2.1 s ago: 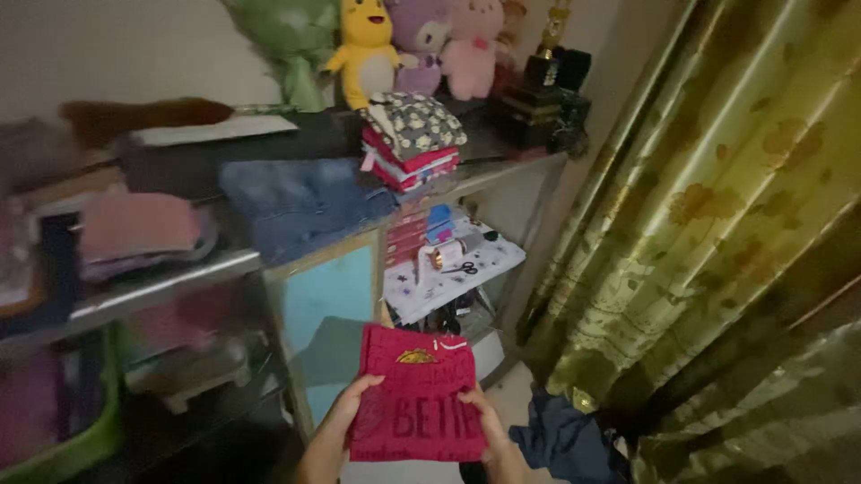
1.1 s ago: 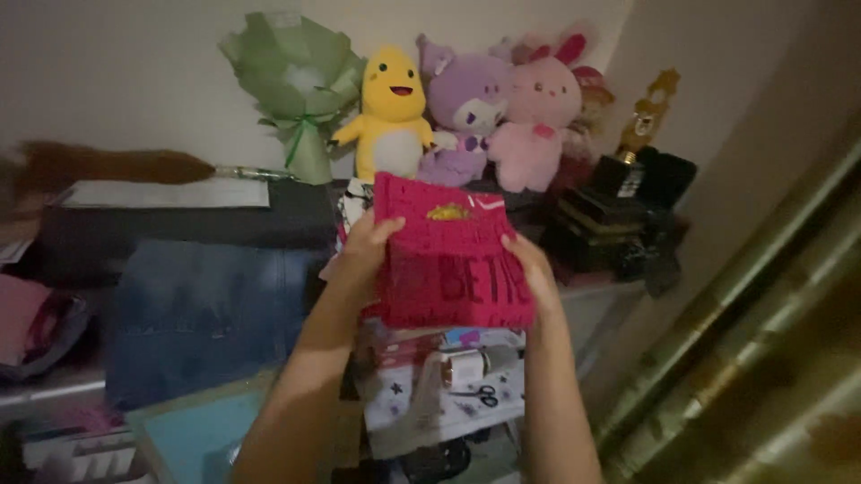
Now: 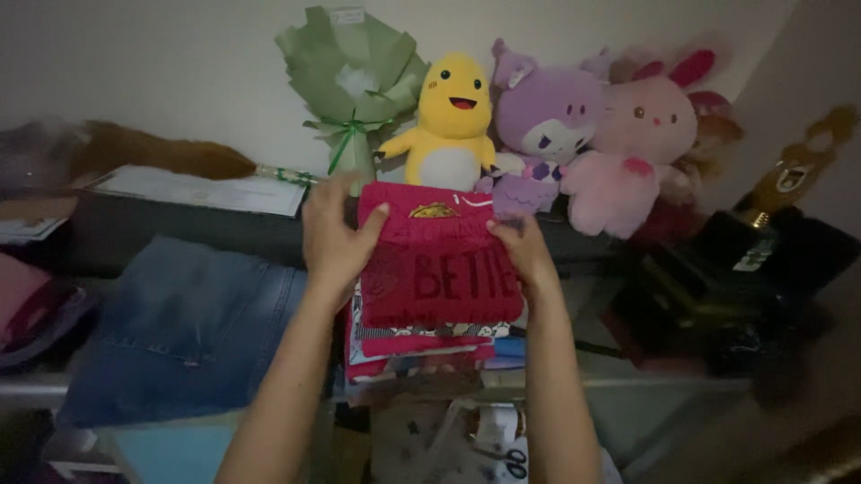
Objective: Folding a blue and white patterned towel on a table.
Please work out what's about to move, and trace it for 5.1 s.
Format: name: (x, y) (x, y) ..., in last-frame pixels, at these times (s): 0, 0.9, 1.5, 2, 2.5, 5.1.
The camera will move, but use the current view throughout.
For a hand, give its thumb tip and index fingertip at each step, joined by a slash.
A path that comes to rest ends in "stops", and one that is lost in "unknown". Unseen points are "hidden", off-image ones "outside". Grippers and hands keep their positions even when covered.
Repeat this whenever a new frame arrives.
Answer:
left hand: (381, 209)/(339, 172) (435, 243)/(402, 213) (325, 370)/(312, 339) outside unknown
right hand: (494, 224)/(498, 216) (478, 238)/(471, 233) (435, 341)/(431, 342) outside outside outside

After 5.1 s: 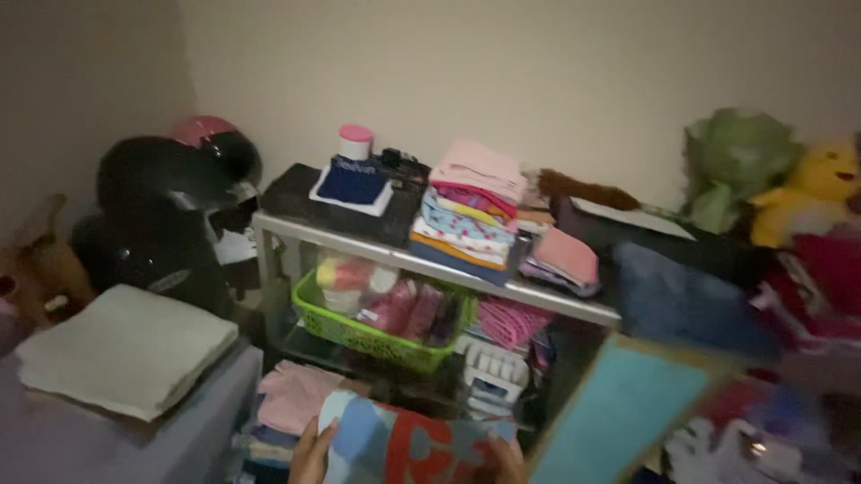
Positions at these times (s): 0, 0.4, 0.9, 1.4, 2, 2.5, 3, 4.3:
blue and white checkered towel with red print: (410, 446) outside outside outside outside outside outside outside
left hand: (331, 411)/(322, 412) outside outside outside outside outside outside outside
right hand: (486, 467)/(480, 447) outside outside outside outside outside outside outside

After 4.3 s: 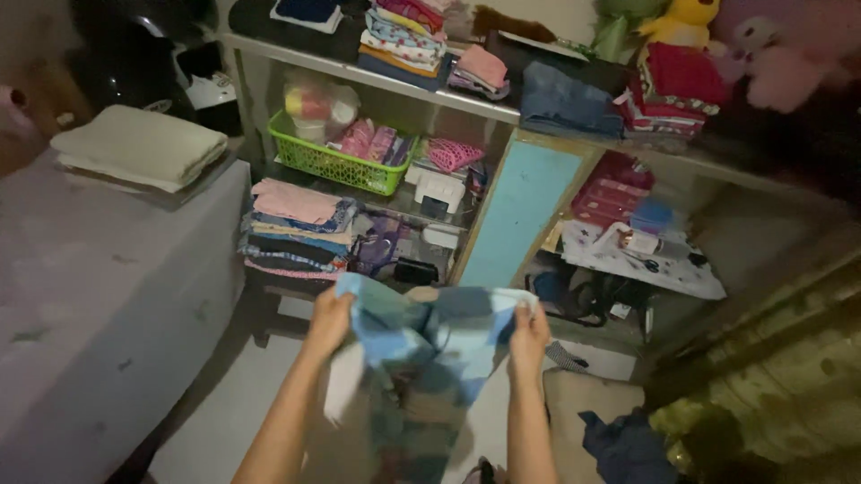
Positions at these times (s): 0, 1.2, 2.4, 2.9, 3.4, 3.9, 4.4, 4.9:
blue and white checkered towel with red print: (424, 352) (428, 374) (449, 391) (408, 388) (399, 378) (415, 383) (429, 384) (447, 353)
left hand: (351, 296)/(359, 294) (312, 277)/(316, 275) (374, 366)/(375, 345) (410, 357)/(410, 334) (396, 328)/(395, 306) (410, 344)/(411, 324) (427, 327)/(427, 320) (451, 377)/(442, 337)
right hand: (522, 303)/(518, 294) (580, 335)/(573, 335) (545, 330)/(552, 316) (446, 366)/(451, 358) (427, 357)/(422, 345) (456, 339)/(453, 327) (443, 364)/(451, 355) (454, 353)/(456, 346)

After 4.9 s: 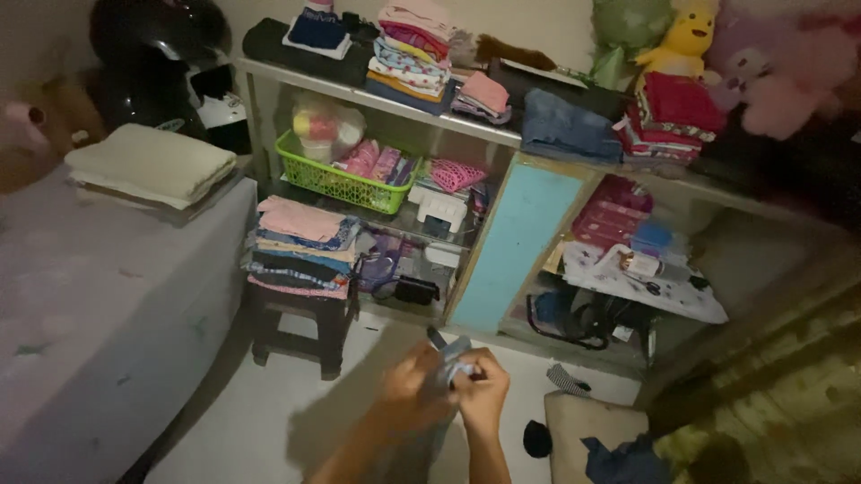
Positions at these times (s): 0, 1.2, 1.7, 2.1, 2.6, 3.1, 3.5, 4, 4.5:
blue and white checkered towel with red print: (448, 374) (463, 392) (453, 387) (455, 374) (464, 380) (447, 411) (428, 387) (423, 386) (422, 398)
left hand: (452, 399)/(443, 357) (400, 404)/(398, 389) (377, 331)/(379, 319) (350, 348)/(355, 337) (345, 369)/(338, 364) (327, 355)/(320, 338) (340, 311)/(333, 326) (436, 339)/(426, 337) (445, 353)/(434, 326)
right hand: (455, 374)/(457, 367) (554, 342)/(544, 333) (592, 337)/(585, 334) (597, 342)/(586, 343) (608, 349)/(598, 346) (612, 401)/(601, 391) (543, 369)/(542, 369) (450, 343)/(454, 344) (465, 347)/(473, 330)

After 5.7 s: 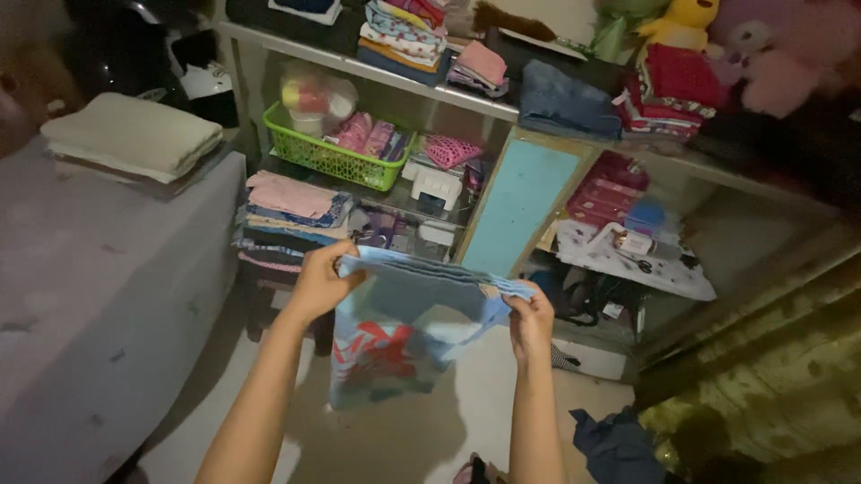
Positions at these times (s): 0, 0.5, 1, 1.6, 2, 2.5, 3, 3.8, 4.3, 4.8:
blue and white checkered towel with red print: (410, 323) (403, 357) (392, 373) (215, 365) (186, 339) (202, 316) (238, 311) (266, 303) (272, 294) (228, 281)
left hand: (364, 274)/(353, 263) (418, 330)/(412, 268) (421, 317)/(418, 296) (63, 340)/(23, 338) (200, 343)/(138, 293) (139, 284)/(142, 256) (164, 270)/(165, 249) (186, 273)/(193, 249) (216, 334)/(212, 314) (176, 380)/(162, 360)
right hand: (508, 297)/(513, 282) (442, 310)/(443, 293) (413, 383)/(415, 370) (339, 338)/(336, 327) (214, 306)/(206, 292) (266, 327)/(272, 322) (324, 311)/(325, 314) (328, 314)/(324, 309) (331, 205)/(333, 203) (285, 165)/(290, 147)

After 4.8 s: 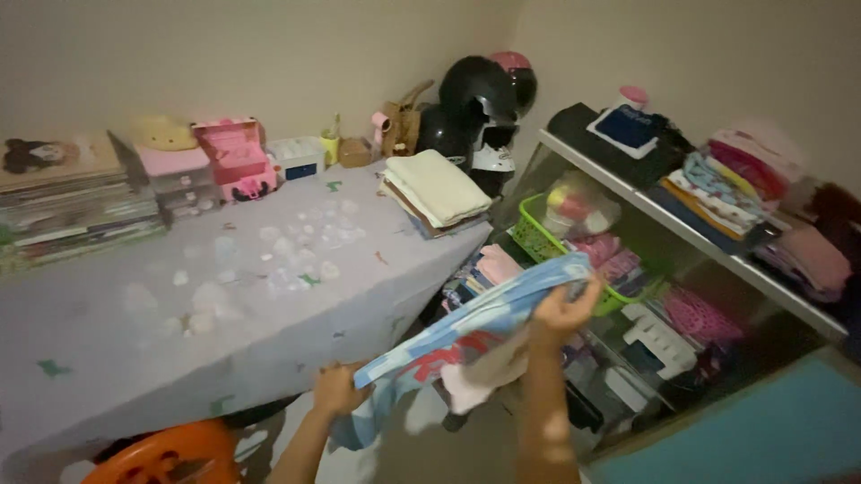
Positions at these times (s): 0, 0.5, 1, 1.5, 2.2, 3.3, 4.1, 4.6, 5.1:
blue and white checkered towel with red print: (457, 339) (365, 279) (316, 254) (287, 246) (266, 261) (271, 252) (271, 250) (209, 275) (186, 292)
left hand: (372, 385)/(371, 362) (237, 280)/(237, 266) (184, 269)/(185, 252) (180, 225)/(180, 204) (178, 300)/(133, 308) (164, 265)/(119, 264) (171, 291)/(157, 305) (62, 310)/(33, 301) (265, 277)/(263, 257)
right hand: (567, 278)/(581, 265) (515, 236)/(515, 242) (442, 200)/(444, 202) (369, 189)/(381, 180) (300, 264)/(306, 238) (206, 282)/(207, 254) (206, 282)/(204, 254) (158, 303)/(156, 275) (292, 252)/(300, 238)

